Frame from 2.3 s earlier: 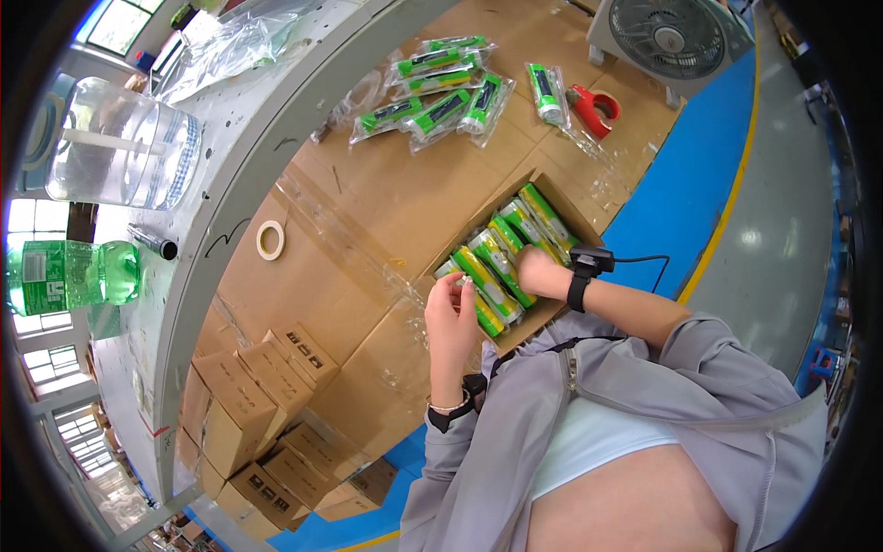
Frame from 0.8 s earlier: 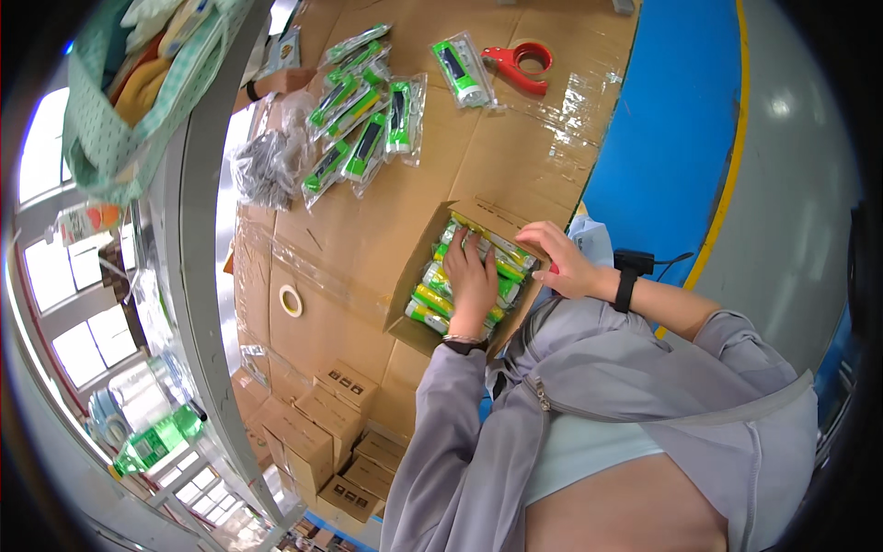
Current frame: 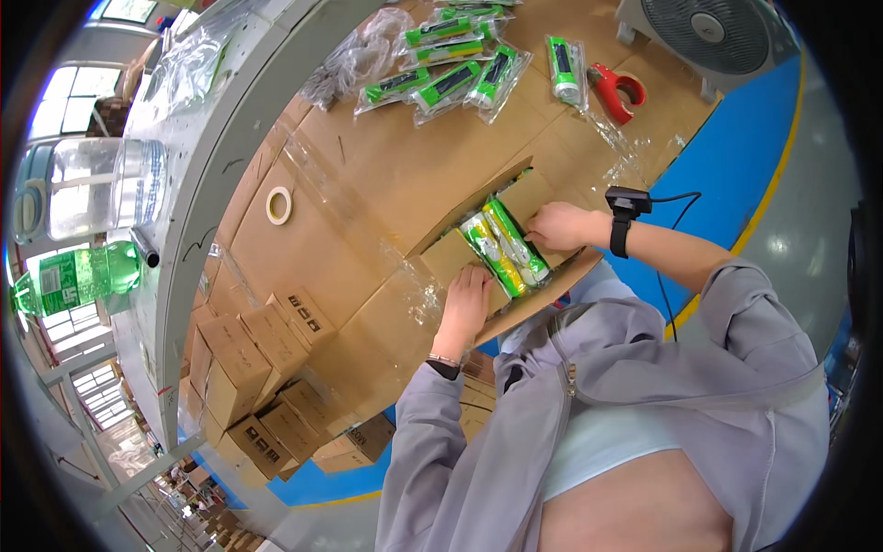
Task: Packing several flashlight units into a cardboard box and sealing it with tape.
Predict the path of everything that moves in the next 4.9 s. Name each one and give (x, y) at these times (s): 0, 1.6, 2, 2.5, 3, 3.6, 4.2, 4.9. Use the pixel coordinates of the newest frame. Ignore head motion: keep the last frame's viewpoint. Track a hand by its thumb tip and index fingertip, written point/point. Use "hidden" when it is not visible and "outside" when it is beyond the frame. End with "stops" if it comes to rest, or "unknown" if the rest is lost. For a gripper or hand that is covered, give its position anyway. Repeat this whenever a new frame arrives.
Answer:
brown cardboard box of flashlights: (504, 251) (495, 251) (488, 244) (504, 241) (496, 248) (508, 260) (511, 262) (502, 276)
left hand: (500, 284)/(484, 280) (486, 286)/(478, 283) (507, 263)/(468, 262) (478, 270)/(447, 293) (474, 266)/(440, 289) (519, 268)/(464, 239) (537, 283)/(482, 228) (532, 284)/(475, 234)
right hand: (529, 239)/(541, 235) (512, 263)/(500, 250) (533, 211)/(520, 195) (436, 229)/(435, 243) (447, 235)/(459, 229) (502, 224)/(506, 219) (612, 163)/(602, 155) (509, 231)/(508, 219)

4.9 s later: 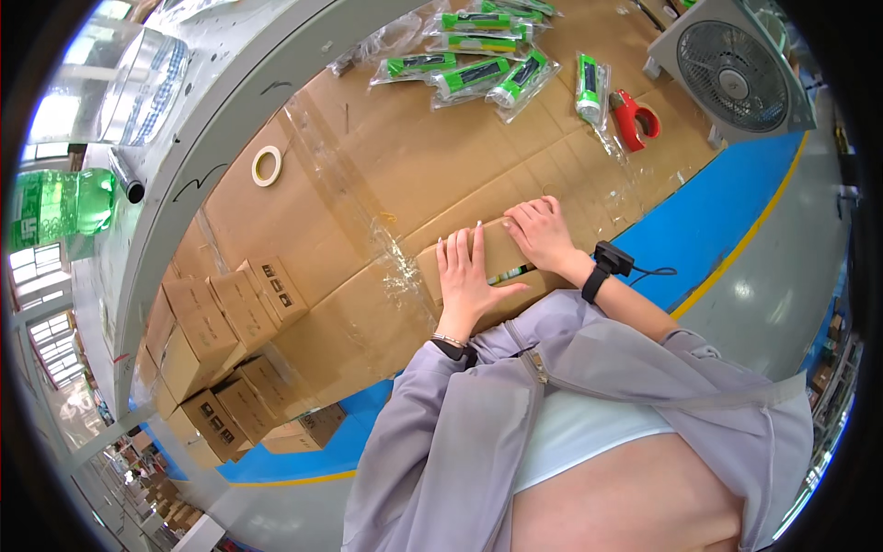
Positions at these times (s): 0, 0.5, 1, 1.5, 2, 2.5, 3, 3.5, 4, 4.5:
brown cardboard box of flashlights: (497, 270) (490, 271) (493, 270) (504, 256) (510, 248) (503, 247) stops
red tape dispenser: (635, 120) (635, 120) (635, 120) (635, 120) (629, 114) (661, 163) (532, 262) (520, 259) (522, 259) (509, 263)
left hand: (526, 283)/(477, 224) (356, 306)/(329, 288) (464, 268)/(403, 235) (530, 271)/(490, 229) (521, 269)/(484, 232) (525, 262)/(485, 229) (497, 284)/(471, 245) (459, 298)/(459, 284) (473, 269)/(482, 275) (460, 279)/(467, 282)
right hand: (509, 227)/(510, 215) (511, 226)/(513, 207) (522, 219)/(521, 200) (519, 215)/(517, 195) (616, 130)/(631, 120) (662, 146)/(657, 157) (534, 263)/(542, 254) (521, 262)/(537, 247) (524, 264)/(540, 249) (508, 272)/(525, 254)

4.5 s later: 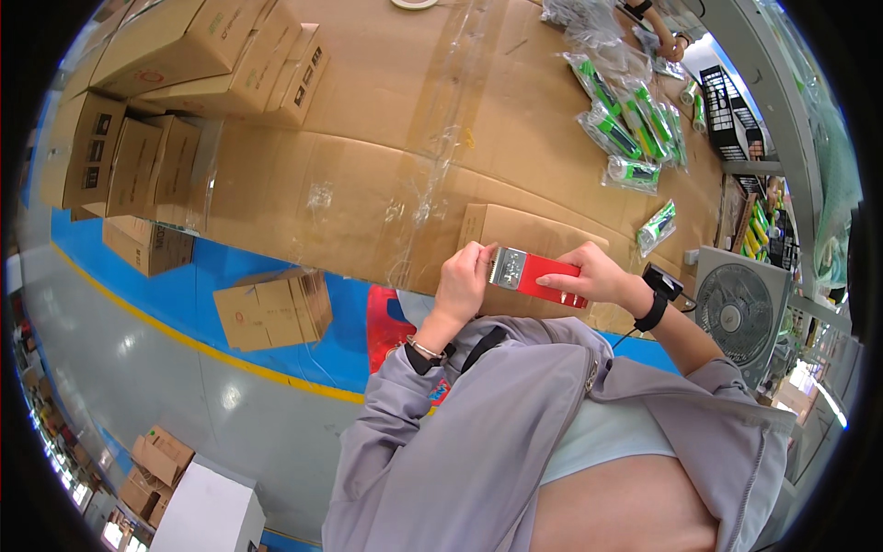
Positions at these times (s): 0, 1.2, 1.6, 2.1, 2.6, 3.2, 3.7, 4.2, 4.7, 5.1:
brown cardboard box of flashlights: (531, 259) (533, 263) (533, 261) (540, 264) (543, 267) (529, 266) (526, 264) (542, 264) (559, 272) (555, 272)
red tape dispenser: (538, 276) (549, 284) (543, 281) (542, 280) (548, 281) (643, 301) (629, 297) (614, 293) (621, 294) (632, 299)
left hand: (489, 248)/(485, 256) (471, 238)/(459, 249) (468, 236)/(458, 245) (451, 231)/(438, 222) (468, 225)/(455, 225) (447, 225)/(433, 234) (447, 224)/(430, 240) (475, 224)/(460, 192) (571, 260)/(580, 228) unknown
right hand: (544, 283)/(553, 282) (549, 289)/(568, 289) (539, 283)/(564, 287) (530, 277)/(566, 286) (539, 294)/(543, 283) (645, 304)/(642, 310) (631, 301)/(629, 303) (613, 294)/(614, 293) (617, 298)/(619, 294) (631, 302)/(632, 299)

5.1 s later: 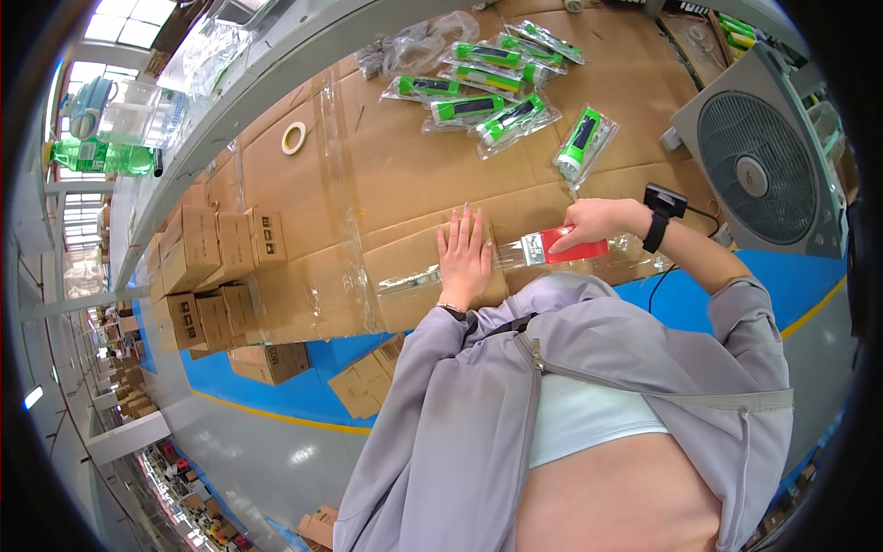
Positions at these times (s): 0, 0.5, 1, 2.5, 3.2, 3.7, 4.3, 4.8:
brown cardboard box of flashlights: (434, 273) (433, 274) (433, 275) (448, 269) (454, 261) (435, 271) stops
red tape dispenser: (566, 246) (526, 250) (547, 260) (601, 239) (598, 262) (493, 304) (437, 338) (430, 369)
right hand: (554, 252)/(584, 241) (513, 255)/(528, 240) (531, 261)/(542, 250) (506, 246)/(507, 239) (577, 263)/(597, 265) (491, 315)/(503, 311) (440, 363)/(458, 348) (432, 394)/(472, 375)

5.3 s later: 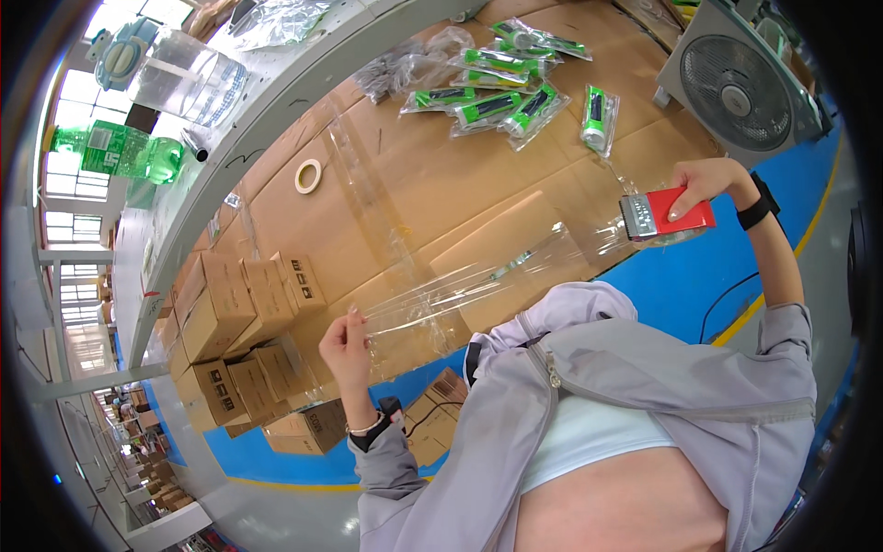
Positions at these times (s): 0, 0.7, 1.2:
red tape dispenser: (666, 214) (615, 188) (598, 194)
left hand: (348, 312)/(363, 322) (423, 300)/(429, 310) (445, 292)/(455, 304)
right hand: (670, 218)/(681, 219) (607, 194)/(634, 186) (594, 202)/(620, 190)

